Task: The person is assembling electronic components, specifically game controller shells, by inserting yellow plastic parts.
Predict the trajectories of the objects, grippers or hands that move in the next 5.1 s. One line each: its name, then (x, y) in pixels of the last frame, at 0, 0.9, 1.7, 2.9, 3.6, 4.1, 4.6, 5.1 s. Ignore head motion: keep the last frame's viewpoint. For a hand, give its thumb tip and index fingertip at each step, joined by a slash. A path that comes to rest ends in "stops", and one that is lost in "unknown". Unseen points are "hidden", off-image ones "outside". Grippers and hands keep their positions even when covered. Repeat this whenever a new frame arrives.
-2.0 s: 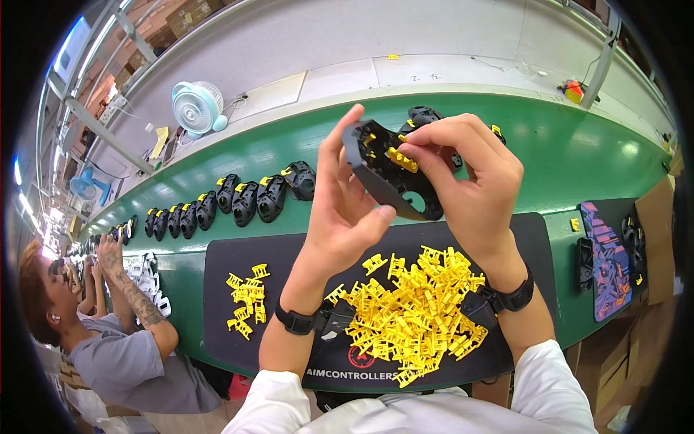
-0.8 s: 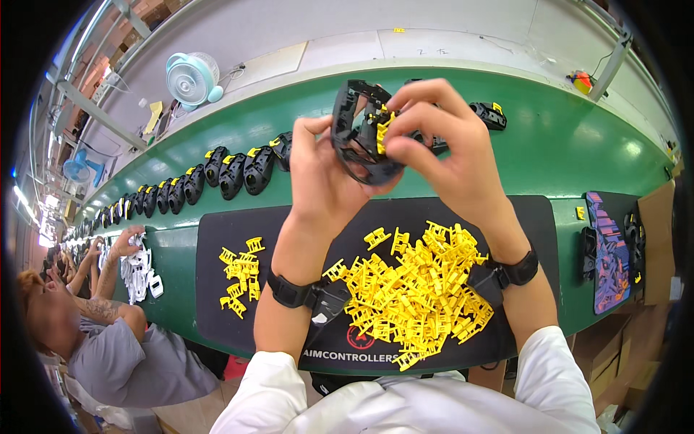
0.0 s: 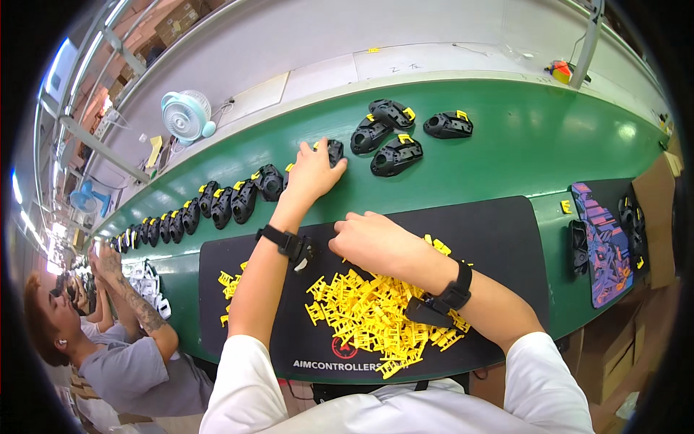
black plastic shell: (331, 153) hidden hidden (260, 167) stops
black plastic shell: (371, 133) (343, 160) (302, 168) hidden (269, 187) stops
black plastic shell: (397, 155) hidden hidden (370, 157) (347, 169) (358, 170) (352, 173) (350, 177)
yellow plastic clip: hidden (354, 147) (327, 161) hidden hidden hidden hidden hidden
yellow plastic clip: hidden hidden hidden (366, 186) (357, 160) (350, 165) (342, 168) (342, 178)
left hand: (344, 162)/(320, 144) (358, 198)/(320, 114) (276, 162)/(317, 133) (367, 176)/(349, 141) (329, 171)/(341, 135) (343, 182)/(314, 133) (333, 184)/(311, 137) (297, 171)/(340, 143)
right hand: (351, 257)/(350, 245) (364, 146)/(368, 138) (336, 187)/(341, 157) (374, 184)/(372, 175) (364, 155)/(361, 140) (361, 155)/(356, 139) (355, 158)/(350, 146) (346, 179)/(348, 167)

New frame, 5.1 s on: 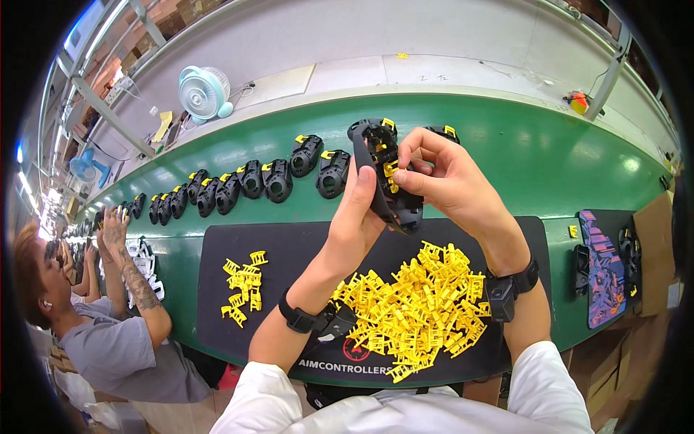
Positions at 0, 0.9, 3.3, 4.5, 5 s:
black plastic shell: hidden hidden (414, 153) (498, 238) (414, 291)
left hand: (351, 161)/(393, 140) (349, 155)/(388, 142) (405, 171)/(402, 130) (488, 276)/(519, 189) (385, 274)/(410, 233)
right hand: (396, 177)/(399, 166) (396, 175)/(401, 150) (439, 147)/(439, 134) (593, 280)/(605, 238) (494, 357)/(518, 315)

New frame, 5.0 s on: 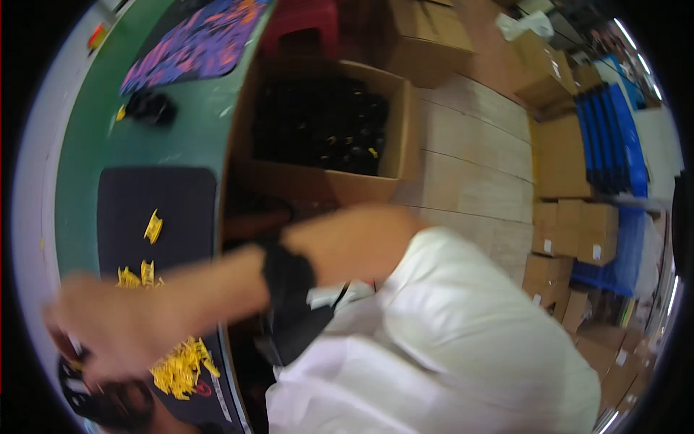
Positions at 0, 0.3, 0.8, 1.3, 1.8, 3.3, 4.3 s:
black plastic shell: (106, 396) (131, 385) (204, 383) (186, 385) (143, 372) (103, 336) (103, 336)
black plastic shell: hidden (84, 302) (84, 302) (84, 302) (84, 302) (145, 374) (171, 368)
yellow plastic clip: hidden hidden hidden hidden hidden (133, 361) (152, 373)
left hand: (105, 407)/(90, 378) (158, 406)/(125, 407) (216, 393)/(176, 379) (165, 393)/(170, 358) (124, 373)/(133, 346) (160, 401)/(122, 369) (175, 399)/(154, 359)
right hand: (103, 389)/(82, 353) (167, 412)/(146, 384) (223, 395)/(214, 392) (212, 405)/(187, 404) (164, 376)/(136, 376) (132, 358)/(122, 351) (151, 362)/(139, 362)

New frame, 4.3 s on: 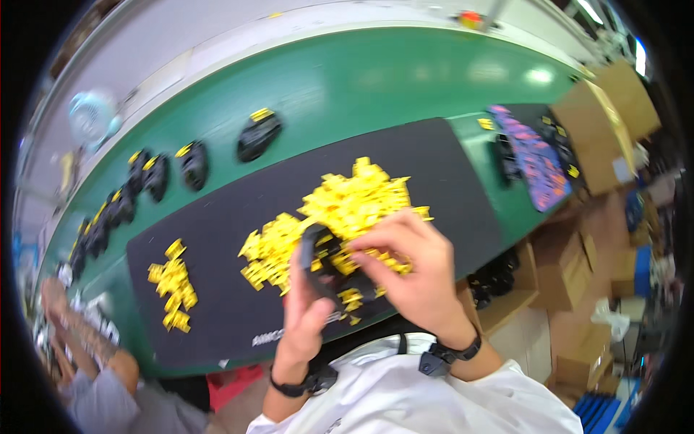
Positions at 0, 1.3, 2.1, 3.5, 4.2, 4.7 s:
black plastic shell: (334, 271) (333, 276) (261, 113) stops
black plastic shell: hidden hidden hidden (344, 307) (383, 328) (387, 319)
yellow plastic clip: (345, 260) (426, 283) hidden hidden hidden hidden
yellow plastic clip: hidden hidden hidden (427, 210) (405, 329) (400, 311)
left hand: (329, 301)/(305, 235) (347, 262)/(353, 234) (414, 133)/(405, 139) (355, 353)/(334, 287) (395, 372)/(338, 270) (397, 356)/(370, 264)
right hand: (361, 256)/(360, 242) (423, 346)/(449, 303) (469, 298)/(480, 296) (434, 216)/(439, 205) (418, 331)/(422, 318) (408, 313)/(411, 305)

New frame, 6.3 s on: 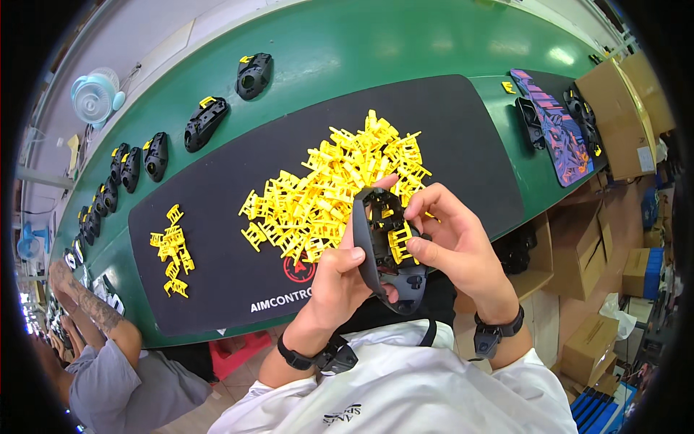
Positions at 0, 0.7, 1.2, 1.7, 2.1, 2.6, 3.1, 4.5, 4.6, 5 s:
black plastic shell: (388, 250) (340, 303) (424, 260) (309, 57) (248, 64) stops
black plastic shell: hidden hidden hidden hidden hidden (548, 255) (370, 258) (388, 233) (390, 233) (386, 248)
yellow plastic clip: (402, 243) (397, 282) hidden hidden hidden hidden hidden hidden hidden hidden
yellow plastic clip: hidden hidden hidden hidden hidden hidden hidden (397, 216) (397, 216) (396, 241)
left hand: (356, 252)/(384, 179) (316, 255)/(387, 255) (445, 198)/(464, 238) (326, 51)/(309, 14) (211, 54)/(218, 33) (447, 208)/(417, 201) (305, 254)/(358, 205) (393, 259)/(363, 184) (399, 254)/(371, 184) (344, 225)/(373, 185)
right hand: (407, 248)/(408, 218) (390, 349)/(398, 332) (463, 308)/(474, 272) (521, 229)/(518, 236) (477, 234)/(487, 237) (548, 265)/(561, 258) (449, 211)/(457, 181) (406, 221)/(409, 209) (408, 219)/(413, 208) (389, 254)/(396, 223)

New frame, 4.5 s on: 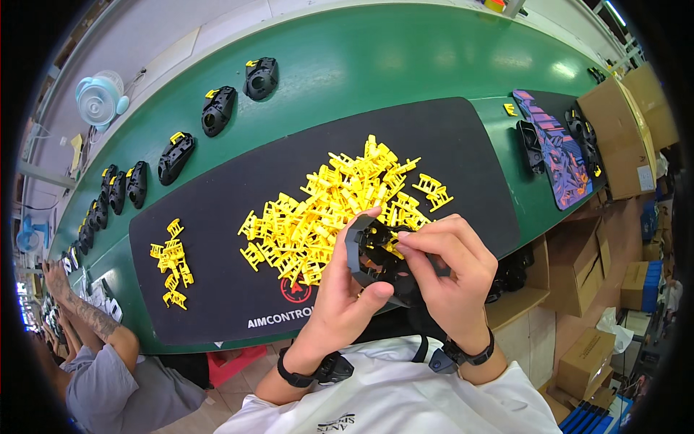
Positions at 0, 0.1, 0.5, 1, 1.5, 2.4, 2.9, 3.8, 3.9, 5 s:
black plastic shell: (385, 260) (388, 260) (383, 274) (389, 262) (390, 257) (391, 259) (390, 276) (238, 76) (231, 75) (328, 83)
yellow plastic clip: (395, 243) (395, 243) (393, 266) (389, 250) (391, 247) (395, 255) (406, 274) hidden hidden hidden
left hand: (389, 287)/(364, 210) (395, 282)/(371, 211) (343, 253)/(373, 210) (413, 298)/(342, 203) (381, 292)/(346, 204) (340, 221)/(381, 203) (347, 219)/(408, 227) (232, 79)/(229, 61) (224, 79)/(219, 62) (433, 309)/(433, 279)
right hand: (404, 248)/(406, 238) (405, 246)/(410, 236) (386, 279)/(394, 250) (400, 254)/(406, 241) (405, 248)/(408, 230) (403, 258)/(405, 245) (415, 331)/(414, 289) (479, 272)/(485, 279) (474, 272)/(483, 280) (480, 311)/(442, 307)

